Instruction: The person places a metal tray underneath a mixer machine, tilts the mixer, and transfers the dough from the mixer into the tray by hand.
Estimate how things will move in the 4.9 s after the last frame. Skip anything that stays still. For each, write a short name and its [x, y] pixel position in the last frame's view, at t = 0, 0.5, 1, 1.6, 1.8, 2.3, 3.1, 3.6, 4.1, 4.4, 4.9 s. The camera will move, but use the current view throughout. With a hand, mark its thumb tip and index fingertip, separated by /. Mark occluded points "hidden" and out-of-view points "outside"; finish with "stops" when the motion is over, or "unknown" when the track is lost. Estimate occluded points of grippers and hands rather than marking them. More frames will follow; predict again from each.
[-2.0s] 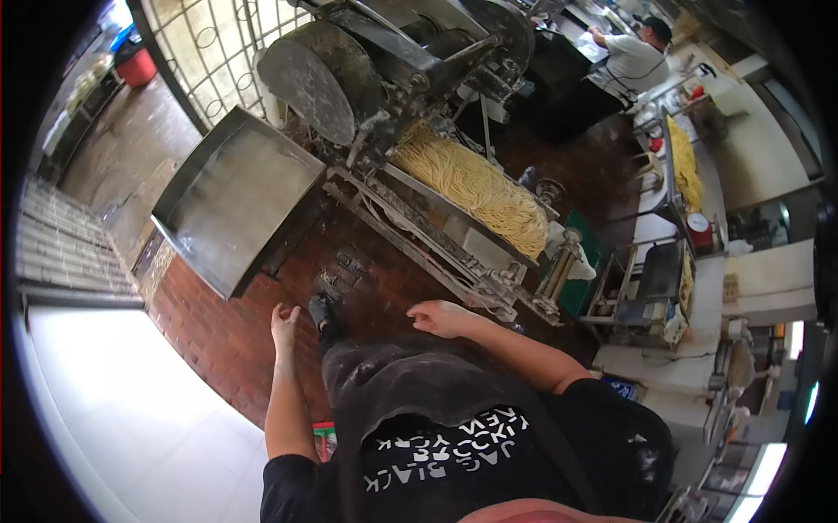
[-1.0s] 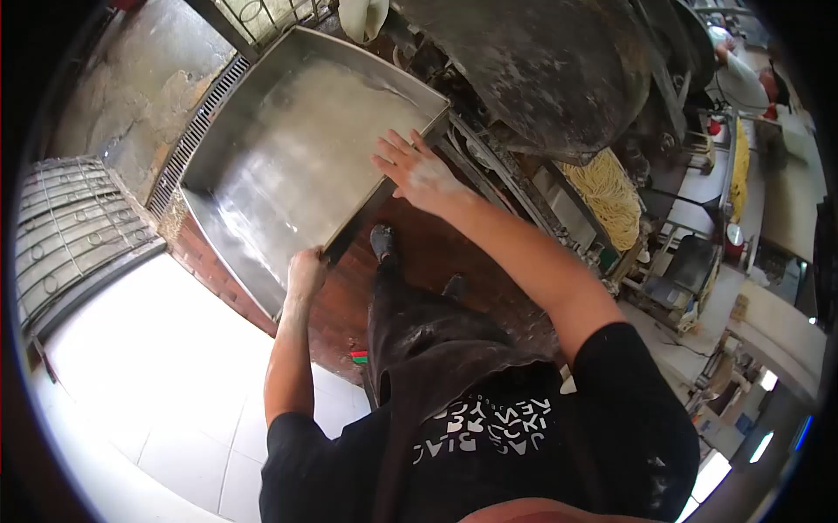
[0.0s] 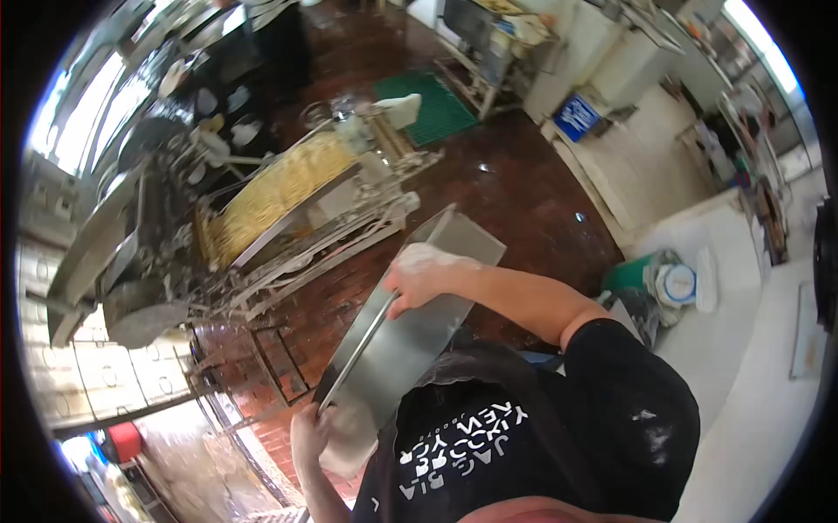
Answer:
rectangular steel tray: [399, 337] [612, 170] [599, 95] [526, 6] outside outside outside [417, 6] [424, 54] [427, 65] [426, 64]
left hand: [333, 409]/[323, 418] [505, 223]/[480, 222] [569, 97]/[555, 94] [482, 29]/[470, 26] [445, 11]/[435, 8] outside [374, 4]/[371, 4] [381, 29]/[381, 27] [366, 75]/[365, 76] [368, 86]/[368, 87] [367, 88]/[367, 90]
right hand: [394, 318]/[406, 293] [608, 209]/[617, 206] [634, 158]/[643, 164] [541, 64]/[548, 71] [507, 30]/[515, 37] outside/[466, 3] [419, 11]/[428, 17] [407, 50]/[413, 54] [385, 106]/[386, 108] [393, 114]/[393, 117] [462, 31]/[469, 30]

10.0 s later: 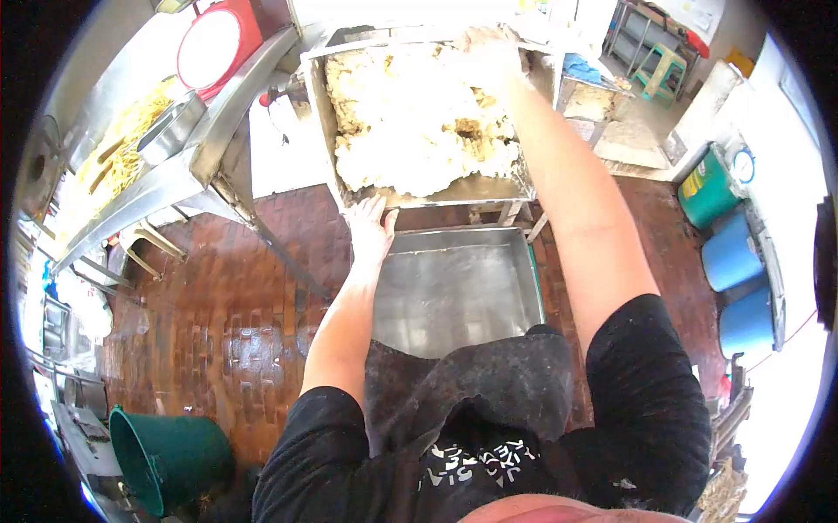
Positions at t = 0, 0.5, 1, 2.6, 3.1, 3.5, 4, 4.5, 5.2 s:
steel mixer tub: [432, 115] [437, 125] [440, 127] [443, 156] stops
crumbly yellow dough: [422, 120] [422, 120] [422, 120] [427, 158] [440, 157] [434, 164] [439, 158] [428, 164] [422, 159]
left hand: [392, 213]/[383, 200] [334, 169]/[324, 163] [255, 94]/[265, 96] [397, 115]/[380, 86] [395, 120]/[375, 81] [395, 119]/[380, 86] [382, 139]/[361, 118] [388, 187]/[366, 176] [428, 257]/[424, 245]
right hand: [466, 44]/[468, 34] [467, 70]/[471, 62] [469, 92]/[471, 81] [410, 118]/[436, 79] [419, 122]/[442, 77] [417, 126]/[438, 76] stops

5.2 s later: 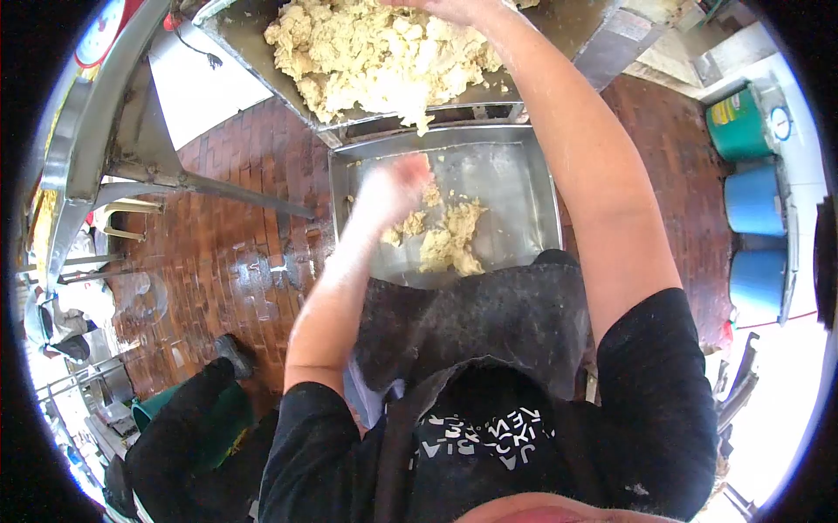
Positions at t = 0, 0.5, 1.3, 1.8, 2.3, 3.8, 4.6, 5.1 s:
crumbly yellow dough: [386, 55] [395, 68] [407, 89] hidden hidden [395, 47] stops

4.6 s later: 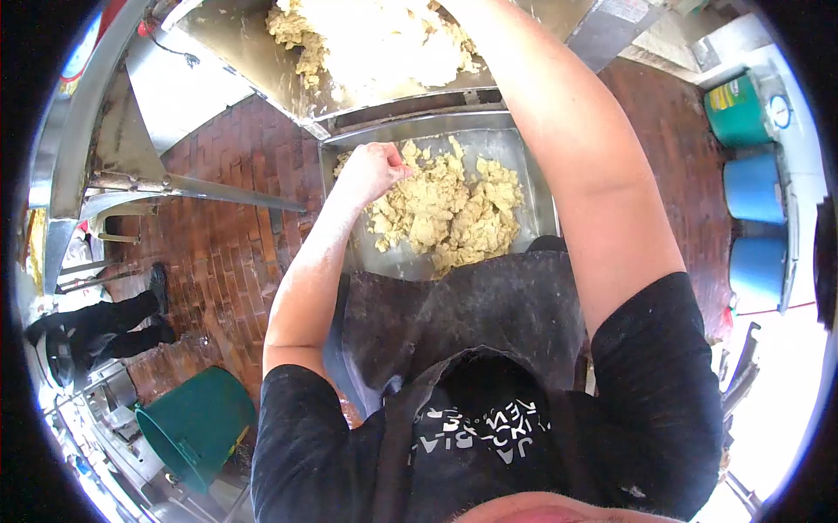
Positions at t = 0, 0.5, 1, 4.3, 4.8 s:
steel mixer tub: [393, 46] [393, 46] [409, 13] hidden hidden
crumbly yellow dough: [375, 32] [381, 33] [379, 15] hidden hidden

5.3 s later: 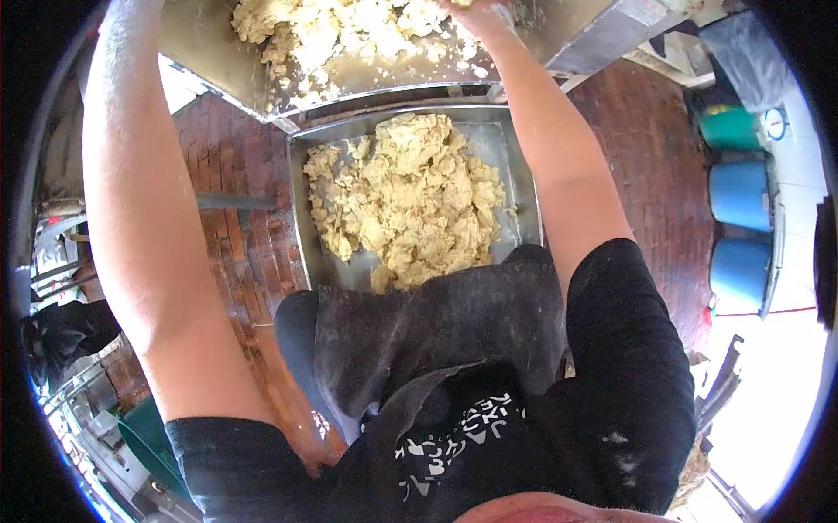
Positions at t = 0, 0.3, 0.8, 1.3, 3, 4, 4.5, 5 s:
steel mixer tub: [386, 39] [393, 14] [392, 8] [384, 5] [395, 38] outside outside [381, 1]
crumbly yellow dough: [409, 200] [409, 200] [409, 200] [409, 200] [427, 194] [406, 201] stops
right hand: outside [450, 19]/outside [413, 72]/[444, 28] [401, 68]/[403, 66] [502, 98]/[522, 66] [438, 9]/outside [467, 25]/[470, 6] [460, 63]/[470, 39]

